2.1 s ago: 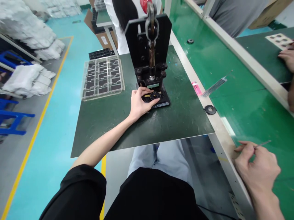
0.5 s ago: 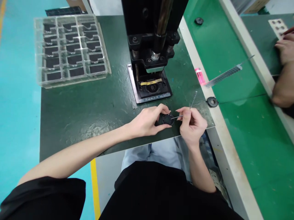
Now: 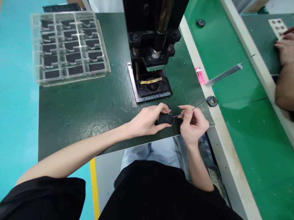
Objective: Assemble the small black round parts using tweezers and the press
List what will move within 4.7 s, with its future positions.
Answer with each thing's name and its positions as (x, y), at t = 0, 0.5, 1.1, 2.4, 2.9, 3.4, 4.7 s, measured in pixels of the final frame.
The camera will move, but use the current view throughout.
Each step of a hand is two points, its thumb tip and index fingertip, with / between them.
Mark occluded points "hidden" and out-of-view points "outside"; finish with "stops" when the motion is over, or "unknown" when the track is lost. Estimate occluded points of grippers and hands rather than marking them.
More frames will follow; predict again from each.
metal tweezers: (188, 111) (204, 111) (197, 113) (199, 110) (201, 112) (192, 109) (289, 107)
right hand: (187, 109)/(179, 109) (196, 108)/(184, 114) (186, 112)/(178, 116) (199, 112)/(200, 97) (198, 115)/(198, 106) (186, 113)/(210, 97) (258, 106)/(250, 104)

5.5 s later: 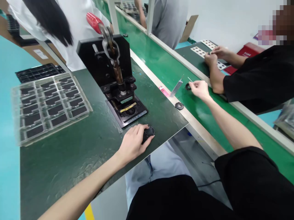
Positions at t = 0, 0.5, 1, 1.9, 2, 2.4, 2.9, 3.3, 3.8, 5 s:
metal tweezers: (192, 82) (187, 116) (186, 109) (172, 107) (171, 107) (170, 86) (139, 99) (139, 105) (140, 103) (155, 125)
small black round part: (149, 132) (147, 132) (127, 141) (89, 139) stops
small black round part: (188, 87) (174, 118) (163, 119) (160, 122) (156, 125) (145, 133) (145, 134) (146, 136) (145, 136) (141, 136)
small black round part: (179, 106) (179, 106) (180, 105) (161, 113) stops
left hand: (152, 136)/(148, 129) (151, 136)/(147, 129) (131, 147)/(127, 138) (167, 136)/(167, 126) (160, 138)/(161, 132) (149, 139)/(146, 140) (143, 145)/(147, 140) (145, 143)/(144, 135) (145, 143)/(144, 135) (146, 142)/(137, 130)
right hand: (188, 84)/(189, 89) (177, 114)/(178, 124) (181, 109)/(182, 104) (167, 108)/(169, 112) (168, 109)/(168, 111) (167, 89)/(157, 94) (133, 102)/(133, 108) (133, 107)/(130, 110) (129, 107)/(128, 110) (143, 130)/(143, 133)

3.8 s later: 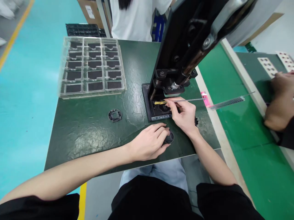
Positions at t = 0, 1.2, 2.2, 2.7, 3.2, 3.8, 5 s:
metal tweezers: (183, 101) (189, 133) (201, 150) (187, 141) (191, 131) (191, 133) (231, 132)
left hand: (169, 145)/(169, 136) (168, 144)/(165, 128) (177, 151)/(176, 135) (178, 162)/(178, 167) (171, 144)/(171, 126) (170, 143)/(172, 131) (171, 144)/(168, 134)
right hand: (169, 101)/(164, 102) (171, 131)/(169, 134) (200, 132)/(196, 123) (187, 150)/(186, 137) (181, 131)/(178, 132) (179, 133)/(177, 133) (208, 130)/(198, 130)

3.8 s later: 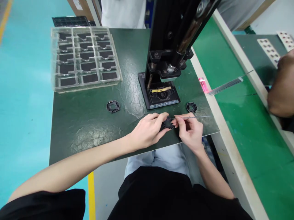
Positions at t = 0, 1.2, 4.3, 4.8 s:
metal tweezers: (189, 117) (228, 110) hidden (169, 89)
small black round part: (168, 123) (169, 123) (163, 94) (162, 96)
left hand: (169, 129)/(170, 117) (170, 130)/(167, 120) (160, 105)/(146, 86) (159, 105)/(145, 88)
right hand: (177, 118)/(175, 119) (205, 111)/(196, 113) unknown

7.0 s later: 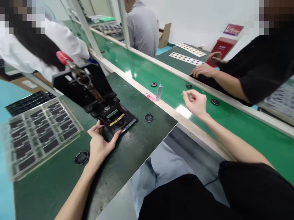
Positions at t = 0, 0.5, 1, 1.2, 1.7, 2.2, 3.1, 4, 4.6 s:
metal tweezers: (188, 94) (150, 117) (154, 111) (147, 103) (124, 113) (127, 114) (125, 111) (143, 126) (137, 133)
small black round part: (149, 117) (148, 119) (138, 138) (141, 138) (134, 146) (134, 142) stops
left hand: (120, 132)/(102, 129) (119, 139)/(115, 138) (139, 147)/(137, 135) (146, 151)/(147, 140) (140, 147)/(137, 142) (140, 145)/(132, 136) (145, 148)/(131, 136) (141, 148)/(132, 137) (142, 148)/(132, 138)
right hand: (181, 94)/(181, 97) (145, 125)/(145, 117) (147, 117)/(147, 118) (141, 110)/(136, 113) (118, 118)/(121, 122) (118, 122)/(119, 122) (117, 120)/(120, 121) (136, 137)/(138, 139) (134, 139)/(136, 142)

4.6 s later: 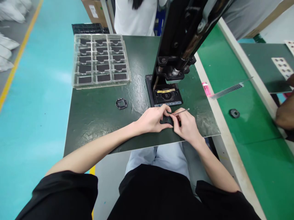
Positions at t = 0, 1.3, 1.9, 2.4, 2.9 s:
metal tweezers: (178, 112) (195, 132) (189, 116) (181, 115) (230, 117)
left hand: (171, 128)/(169, 114) (184, 141)/(182, 144) (170, 128)/(168, 116) (170, 128)/(167, 114) (171, 128)/(165, 113)
right hand: (172, 116)/(171, 119) (187, 135)/(183, 133) (179, 116)/(175, 118) (176, 115)/(171, 119) (225, 113)/(207, 117)

